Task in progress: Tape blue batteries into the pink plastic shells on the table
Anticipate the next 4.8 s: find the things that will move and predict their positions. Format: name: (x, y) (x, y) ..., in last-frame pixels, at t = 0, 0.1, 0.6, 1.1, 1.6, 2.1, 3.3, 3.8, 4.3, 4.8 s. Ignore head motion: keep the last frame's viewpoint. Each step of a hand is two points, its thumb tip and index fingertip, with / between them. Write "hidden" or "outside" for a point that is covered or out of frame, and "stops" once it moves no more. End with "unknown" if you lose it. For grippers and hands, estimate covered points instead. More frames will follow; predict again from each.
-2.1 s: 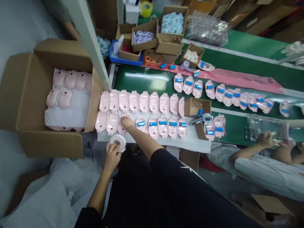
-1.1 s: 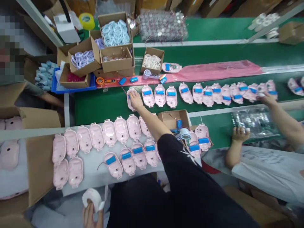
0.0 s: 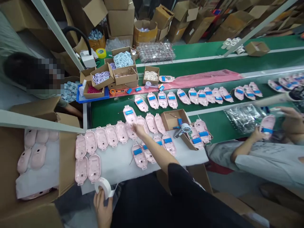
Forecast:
white tape roll: (103, 187) (105, 187) (104, 183) (103, 186) (106, 189) (108, 176) (107, 175) (126, 160) (147, 178) (160, 164)
pink shell with blue battery: (130, 115) (128, 108) (131, 105) stops
pink shell with blue battery: (139, 156) (139, 156) (139, 156) (129, 150) (116, 105) (119, 105) stops
pink shell with blue battery: (149, 153) (149, 153) (149, 153) (149, 153) (148, 151) (148, 148) (105, 112) stops
left hand: (108, 197)/(104, 191) (110, 195)/(106, 189) (109, 192)/(105, 185) (107, 195)/(104, 188) (112, 198)/(107, 192) (112, 185)/(109, 177) (110, 183)/(107, 176) (132, 171)/(129, 164) (156, 184)/(153, 177) (156, 176)/(165, 166)
right hand: (131, 124)/(132, 128) (129, 114)/(130, 116) (141, 161)/(144, 168) (134, 155)/(135, 160) (117, 114)/(118, 116) (154, 159)/(154, 163) (115, 150)/(113, 152) (171, 140)/(169, 141) (178, 116)/(179, 114) (183, 138)/(177, 130)

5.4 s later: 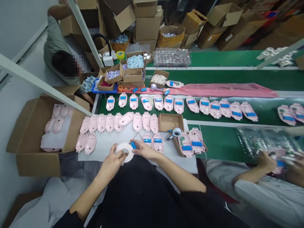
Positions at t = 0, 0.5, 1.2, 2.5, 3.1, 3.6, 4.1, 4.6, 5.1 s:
white tape roll: (124, 152) (115, 149) (110, 143) (112, 141) (119, 134) (120, 139) (121, 140) (121, 142) (128, 144)
blue battery with wires: (133, 145) (139, 124) (90, 139) stops
left hand: (117, 158)/(128, 153) (114, 156)/(119, 152) (91, 151)/(92, 148) (110, 145)/(114, 142) (123, 140)/(123, 136) (125, 145)/(125, 140) (126, 146)/(126, 142) (126, 147)/(125, 144) (124, 149)/(130, 144)
right hand: (131, 151)/(128, 142) (136, 125)/(139, 125) (92, 142)/(90, 138) (125, 151)/(123, 149) (147, 138)/(145, 137) (171, 119)/(175, 120) unknown

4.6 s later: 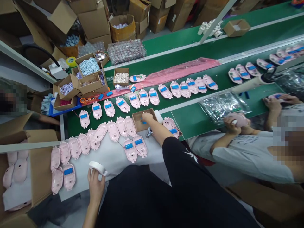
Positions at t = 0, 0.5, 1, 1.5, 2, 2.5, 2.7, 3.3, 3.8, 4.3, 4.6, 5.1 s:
white tape roll: (98, 168) (105, 168) (104, 168) (112, 162) (111, 158) stops
pink plastic shell: (100, 132) (100, 132) (100, 132) (100, 132) (102, 130) (103, 133) (99, 135) (97, 159) (97, 163) (82, 140) (78, 124) (81, 121)
blue battery with wires: (144, 122) (138, 129) (113, 161) (122, 128) (120, 152) (112, 149) (114, 150) (97, 151) (98, 158) (80, 136) (78, 122) (80, 119)
left hand: (104, 173)/(102, 168) (99, 179)/(105, 169) (96, 180)/(105, 169) (108, 173)/(113, 164) (100, 135)/(98, 130) (99, 131)/(99, 128) (94, 135)/(94, 131) (90, 159)/(92, 154) (88, 166)/(89, 158) (75, 149)/(74, 145) (78, 163)/(79, 158) (107, 161)/(110, 158)
right hand: (141, 121)/(144, 117) (132, 127)/(134, 124) (108, 171)/(112, 167) (113, 134)/(116, 132) (111, 154)/(115, 150) (102, 151)/(106, 147) (102, 154)/(107, 146) (90, 158)/(88, 153) (87, 158)/(92, 155) (80, 145)/(82, 148) (76, 128)/(74, 131) (109, 159)/(110, 164)

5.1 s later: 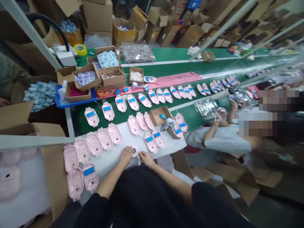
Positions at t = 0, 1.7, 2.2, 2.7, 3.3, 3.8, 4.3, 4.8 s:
white tape roll: (133, 151) (140, 147) (147, 156) (143, 156) hidden hidden hidden (132, 149)
pink plastic shell: (133, 125) (133, 125) (133, 125) (133, 125) (134, 125) (144, 146) (140, 145) (134, 126)
blue battery with wires: (162, 117) (155, 123) (149, 149) (152, 124) (149, 134) (137, 138) (133, 139) (133, 123)
left hand: (132, 156)/(135, 152) (146, 157)/(148, 155) (145, 164)/(151, 157) (144, 161)/(146, 154) (133, 126)/(130, 126) (142, 146)/(139, 141) (137, 144)/(136, 140) (135, 147)/(132, 142)
right hand: (138, 152)/(139, 157) (171, 121)/(169, 124) (163, 155)/(156, 147) (155, 126)/(154, 124) (154, 136)/(152, 132) (147, 141)/(143, 137) (142, 145)/(138, 140) (159, 161)/(155, 162)

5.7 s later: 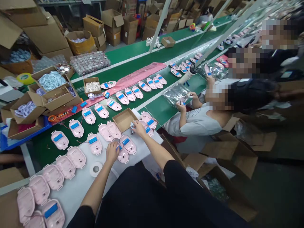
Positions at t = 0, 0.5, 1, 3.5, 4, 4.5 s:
empty shallow cardboard box: (125, 120) (126, 118) (127, 143) hidden hidden hidden
grey round-headed handheld tool: (133, 126) (141, 133) stops
left hand: (118, 147)/(119, 143) (125, 130)/(127, 129) (126, 165)/(128, 163) unknown
right hand: (134, 129)/(132, 122) (140, 137)/(141, 128) (134, 157)/(132, 154) outside unknown

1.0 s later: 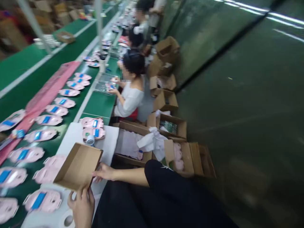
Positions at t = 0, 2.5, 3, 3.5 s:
cardboard box of blue batteries: hidden (246, 189) (220, 189) (174, 191)
right hand: (91, 174)/(92, 172) (254, 194)/(258, 201) unknown

